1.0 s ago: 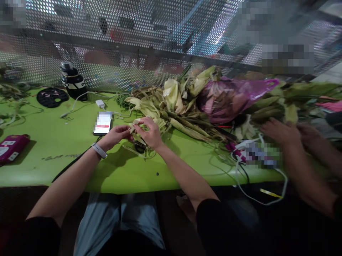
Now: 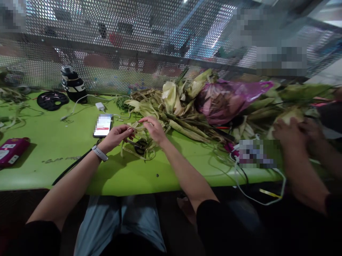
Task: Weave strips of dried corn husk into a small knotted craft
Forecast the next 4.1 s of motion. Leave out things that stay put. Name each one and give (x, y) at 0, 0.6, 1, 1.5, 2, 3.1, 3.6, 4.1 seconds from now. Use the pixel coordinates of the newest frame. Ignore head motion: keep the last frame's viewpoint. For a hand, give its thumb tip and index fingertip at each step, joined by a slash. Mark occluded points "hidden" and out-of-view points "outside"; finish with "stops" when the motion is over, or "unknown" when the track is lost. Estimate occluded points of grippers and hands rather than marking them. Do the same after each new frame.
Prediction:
left hand: (134, 130)/(134, 134) (130, 127)/(132, 127) (129, 127)/(131, 127) (132, 131)/(133, 131) (134, 132)/(133, 134) (134, 133)/(135, 136) (133, 130)/(131, 133) (132, 129)/(130, 126)
right hand: (144, 123)/(140, 123) (141, 132)/(135, 125) (134, 136)/(127, 130) (132, 134)/(132, 132) (135, 128)/(137, 129) (137, 125)/(137, 127) stops

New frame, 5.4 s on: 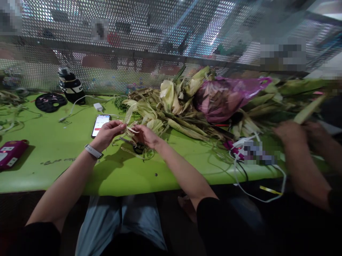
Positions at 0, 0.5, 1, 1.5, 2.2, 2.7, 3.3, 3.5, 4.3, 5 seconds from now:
knotted corn husk strips: (129, 128) (130, 127) (130, 128) (135, 136) (134, 134) (134, 131) (135, 133) (136, 131) (134, 131) (130, 132)
left hand: (124, 126)/(123, 126) (124, 128)/(121, 128) (126, 127)/(124, 128) (135, 143)/(136, 144) (130, 136)/(132, 135) (127, 134)/(128, 133) (128, 139)/(130, 138) (131, 137)/(130, 136) (133, 138)/(129, 137) (132, 138)/(128, 131)
right hand: (134, 124)/(129, 132) (137, 126)/(137, 127) (138, 132)/(139, 133) (138, 131)/(139, 130) (142, 132)/(136, 133) (143, 129)/(143, 130) (145, 122)/(144, 121) (151, 117)/(151, 116) (139, 122)/(138, 123) (133, 131)/(132, 131)

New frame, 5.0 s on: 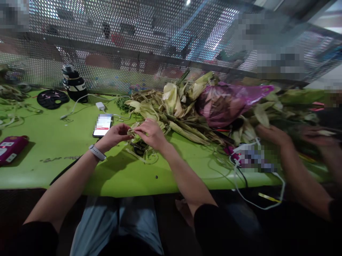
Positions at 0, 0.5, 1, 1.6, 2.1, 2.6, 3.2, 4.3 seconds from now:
left hand: (134, 138)/(130, 132) (130, 132)/(134, 131) (131, 135)/(132, 131) (132, 133)/(130, 132) (133, 133)/(129, 132) (133, 133)/(128, 133) (129, 129)/(125, 129) (131, 133)/(129, 129)

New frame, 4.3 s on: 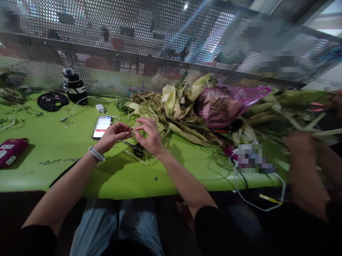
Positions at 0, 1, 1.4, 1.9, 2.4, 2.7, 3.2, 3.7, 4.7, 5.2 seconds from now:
left hand: (130, 134)/(129, 130) (129, 134)/(131, 131) (126, 129)/(126, 131) (130, 131)/(128, 135) (124, 127)/(124, 129) (132, 136)/(130, 136) (131, 132)/(131, 135) (131, 135)/(133, 135) (129, 132)/(132, 130) (128, 128)/(130, 131)
right hand: (137, 132)/(136, 132) (137, 132)/(136, 132) (141, 128)/(141, 129) (139, 130)/(138, 131) (142, 128)/(142, 128) (137, 131)/(137, 132) (136, 132)/(135, 133) (132, 139)/(129, 139) (135, 141)/(135, 139) (135, 131)/(136, 132)

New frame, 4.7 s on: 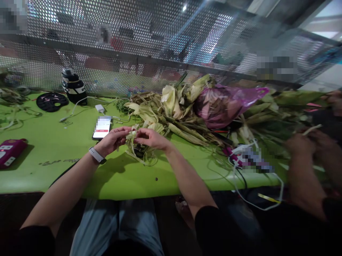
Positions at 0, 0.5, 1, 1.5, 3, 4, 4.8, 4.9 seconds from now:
knotted corn husk strips: (132, 135) (132, 129) (133, 127) (132, 126) (133, 131) (134, 132) stops
left hand: (129, 133)/(132, 131) (129, 128)/(130, 132) (127, 126)/(130, 126) (127, 125)/(129, 126) (129, 128)/(127, 134) (136, 135)/(133, 141) (138, 140)/(134, 146) (136, 138)/(134, 144)
right hand: (135, 142)/(135, 140) (135, 131)/(136, 132) (139, 126)/(139, 127) (137, 129)/(137, 129) (137, 133)/(137, 135) (138, 126)/(137, 133) (138, 128)/(139, 132) (138, 127)/(139, 131)

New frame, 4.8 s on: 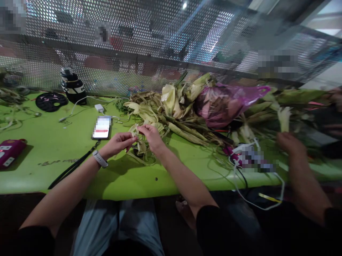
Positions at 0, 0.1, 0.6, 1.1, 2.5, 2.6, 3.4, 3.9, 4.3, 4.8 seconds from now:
left hand: (137, 140)/(134, 146) (136, 137)/(134, 143) (134, 141)/(133, 143) (133, 141)/(134, 143) (129, 127)/(135, 128) (130, 128)/(136, 129) (129, 127)/(133, 129) (131, 131)/(133, 137) (137, 143)/(136, 143) (138, 147)/(136, 147)
right hand: (137, 127)/(139, 131) (138, 127)/(139, 131) (138, 127)/(138, 130) (137, 128)/(138, 131) (137, 133)/(137, 134) (138, 133)/(138, 135) (136, 131)/(137, 136) (137, 127)/(139, 134) (133, 131)/(135, 134) (132, 133)/(133, 136)

